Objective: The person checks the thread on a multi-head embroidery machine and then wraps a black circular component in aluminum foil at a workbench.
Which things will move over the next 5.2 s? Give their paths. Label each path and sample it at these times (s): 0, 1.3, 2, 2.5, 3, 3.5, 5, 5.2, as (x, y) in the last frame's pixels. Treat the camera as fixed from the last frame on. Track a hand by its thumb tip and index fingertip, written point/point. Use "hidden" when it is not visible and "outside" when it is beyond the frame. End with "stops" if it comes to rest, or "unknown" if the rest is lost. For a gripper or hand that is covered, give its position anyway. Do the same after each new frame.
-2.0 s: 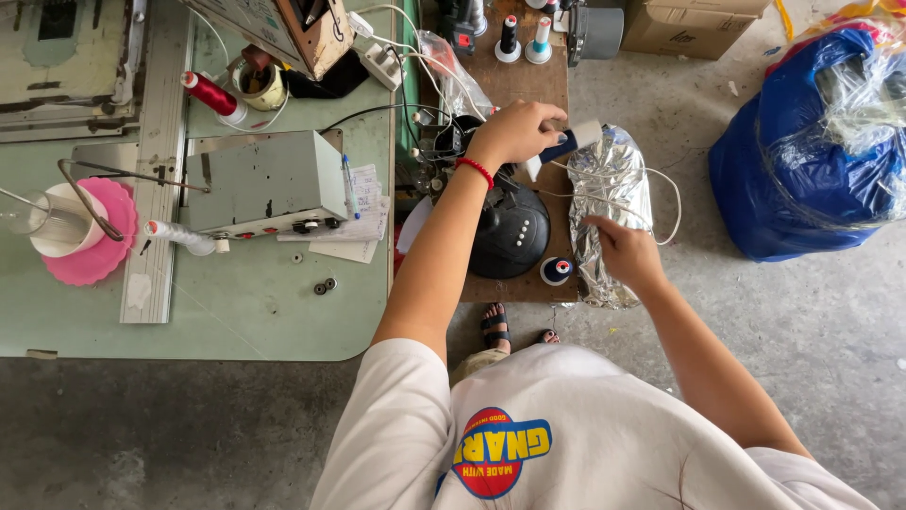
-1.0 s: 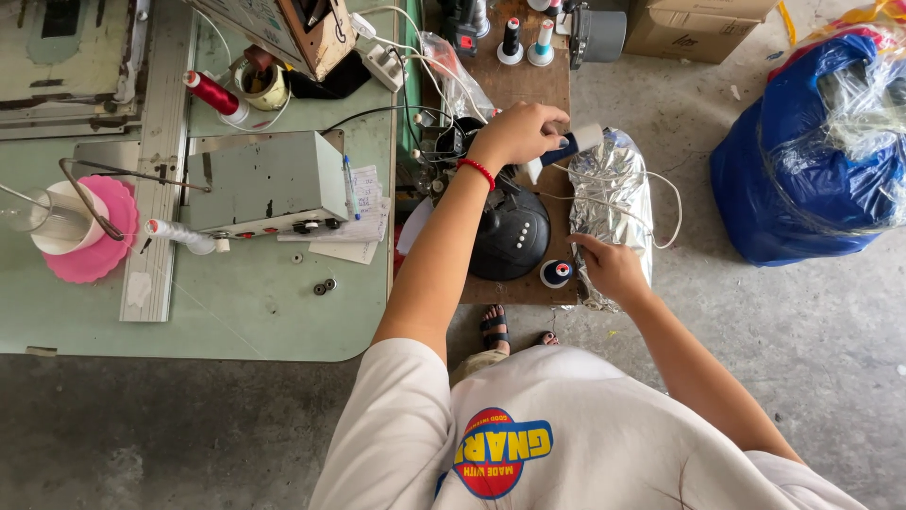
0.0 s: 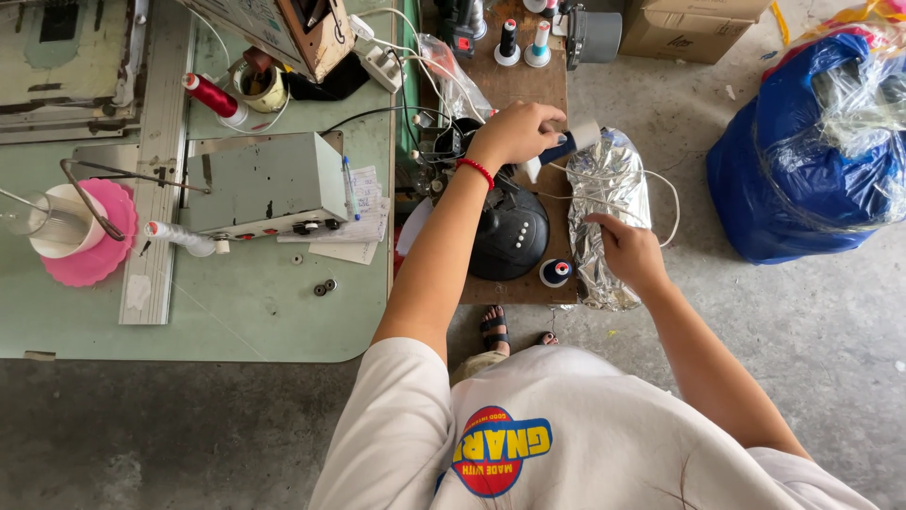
right hand: (604, 231)/(587, 217) (605, 231)/(587, 217) (606, 228)/(591, 215) (596, 237)/(579, 224) (602, 231)/(584, 216) (595, 239)/(579, 226) (604, 232)/(589, 216) (590, 244)/(574, 231)

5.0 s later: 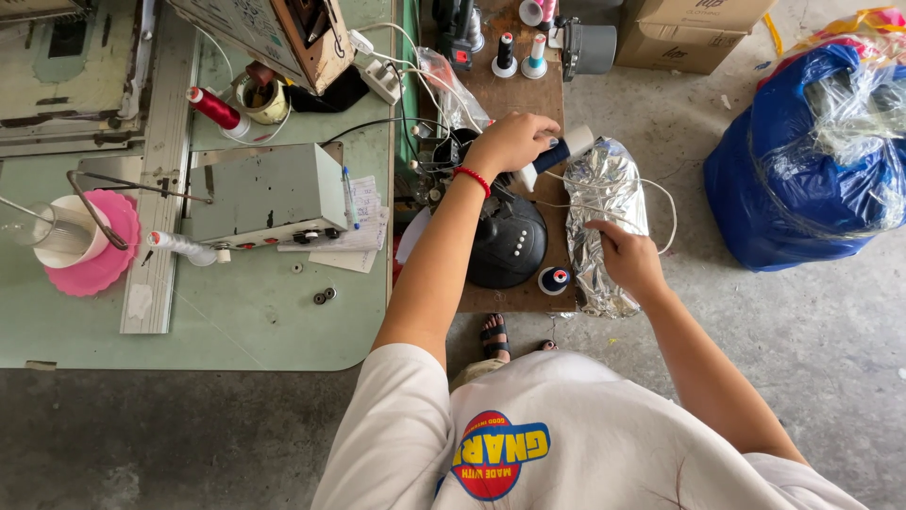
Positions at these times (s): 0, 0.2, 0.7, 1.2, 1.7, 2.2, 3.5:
right hand: (602, 239)/(587, 223) (589, 250)/(572, 238) (604, 239)/(588, 224) (592, 249)/(575, 237) (586, 252)/(571, 239) (602, 240)/(585, 226) (588, 256)/(572, 244)

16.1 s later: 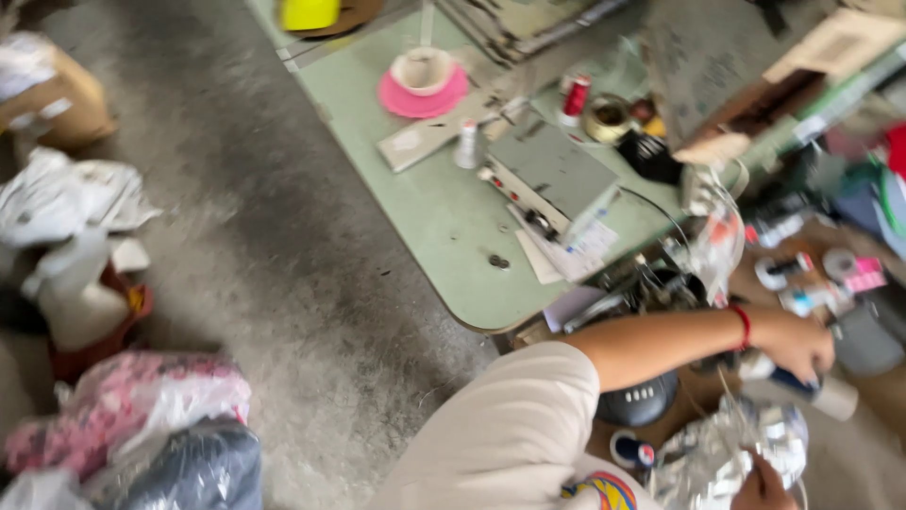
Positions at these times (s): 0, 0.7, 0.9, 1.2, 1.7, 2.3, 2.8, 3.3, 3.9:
navy thread spool with white core: (800, 382) (788, 397) (780, 397) (779, 392) (790, 396) (798, 397) stops
left hand: (813, 380)/(803, 373) (799, 393)/(812, 387) (794, 390)/(806, 385) (790, 387)/(805, 384) (804, 391)/(812, 392) (807, 389)/(816, 394) stops
right hand: (763, 467)/(747, 449) (710, 482)/(708, 457) (741, 491)/(738, 463) (708, 483)/(705, 456) (737, 491)/(735, 464) (740, 490)/(737, 464) (718, 483)/(716, 458) (715, 482)/(713, 456) (717, 485)/(721, 457)

